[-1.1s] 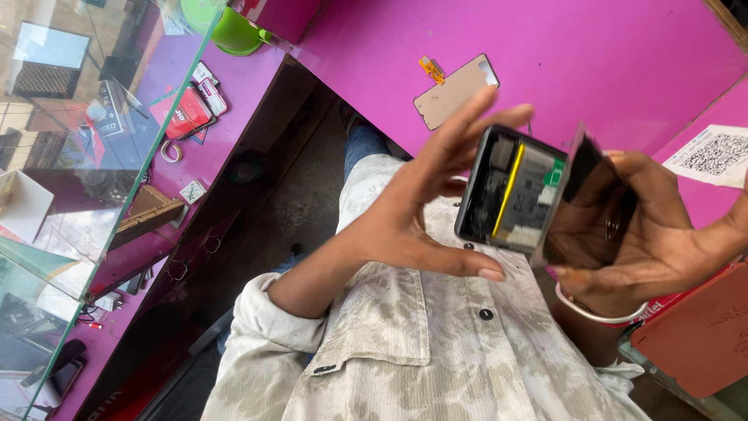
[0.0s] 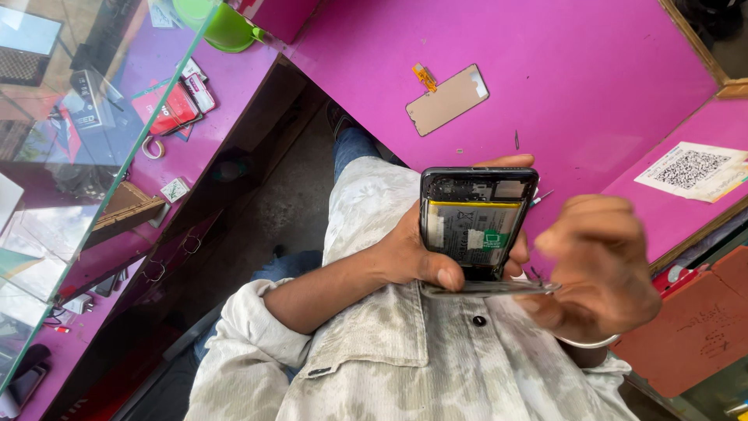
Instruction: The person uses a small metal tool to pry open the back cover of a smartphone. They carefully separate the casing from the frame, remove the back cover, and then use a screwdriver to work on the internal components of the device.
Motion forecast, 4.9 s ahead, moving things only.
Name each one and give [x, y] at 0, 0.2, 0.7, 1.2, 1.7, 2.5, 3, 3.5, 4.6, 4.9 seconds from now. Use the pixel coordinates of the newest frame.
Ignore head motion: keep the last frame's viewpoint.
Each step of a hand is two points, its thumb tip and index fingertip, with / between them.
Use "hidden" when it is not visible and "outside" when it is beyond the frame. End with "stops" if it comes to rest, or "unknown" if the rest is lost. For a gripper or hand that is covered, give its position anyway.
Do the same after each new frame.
black smartphone with peeled back cover: [476, 234] [472, 238] [478, 236] [504, 256] [500, 248] [402, 160] [498, 154] [647, 313] outside [740, 420]
left hand: [454, 280]/[513, 166] [434, 287]/[511, 161] [444, 286]/[514, 155] [518, 330]/[511, 157] [508, 302]/[512, 155] [336, 169]/[451, 98] [491, 98]/[554, 120] [685, 288]/[684, 304] outside outside
right hand: [518, 299]/[557, 241] [537, 340]/[524, 288] [556, 234]/[584, 192] [546, 247]/[538, 191] [535, 220]/[564, 178] [647, 212]/[653, 199] [559, 282]/[574, 267] [632, 418]/[648, 413] unknown

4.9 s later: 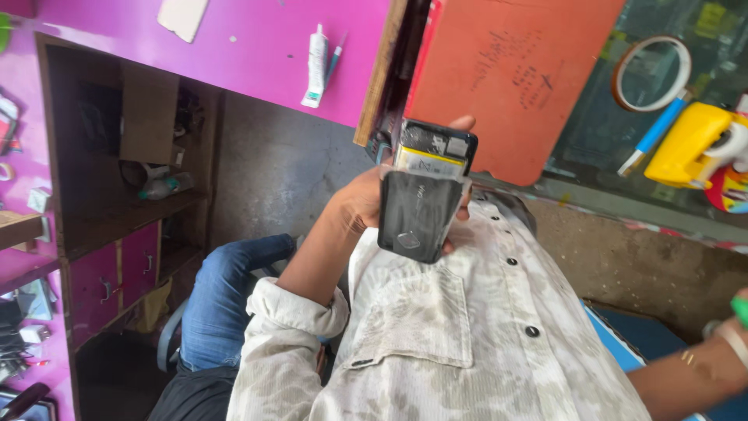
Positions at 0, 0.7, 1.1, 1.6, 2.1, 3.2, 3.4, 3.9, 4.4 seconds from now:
black smartphone with peeled back cover: [425, 189] [443, 228] [447, 239] [448, 236] [443, 232] [428, 234] [429, 232] [432, 232] [448, 235]
green-handled tool with metal rod: [741, 310] [595, 262] [598, 246] [600, 244] [604, 240] [598, 242] [597, 237] [598, 236] [594, 230]
left hand: [426, 174]/[467, 122] [441, 231]/[459, 183] [432, 251]/[479, 179] [427, 246]/[483, 176] [414, 234]/[478, 184] [420, 227]/[430, 202] [423, 230]/[432, 203] [423, 224]/[436, 203] [443, 236]/[455, 209]
right hand: [746, 285]/outside [605, 282]/[600, 235] [609, 268]/[603, 222] [609, 265]/[604, 219] [610, 262]/[606, 217] [608, 263]/[595, 219] [606, 259]/[595, 213] [606, 256]/[595, 211] [604, 252]/[596, 208]

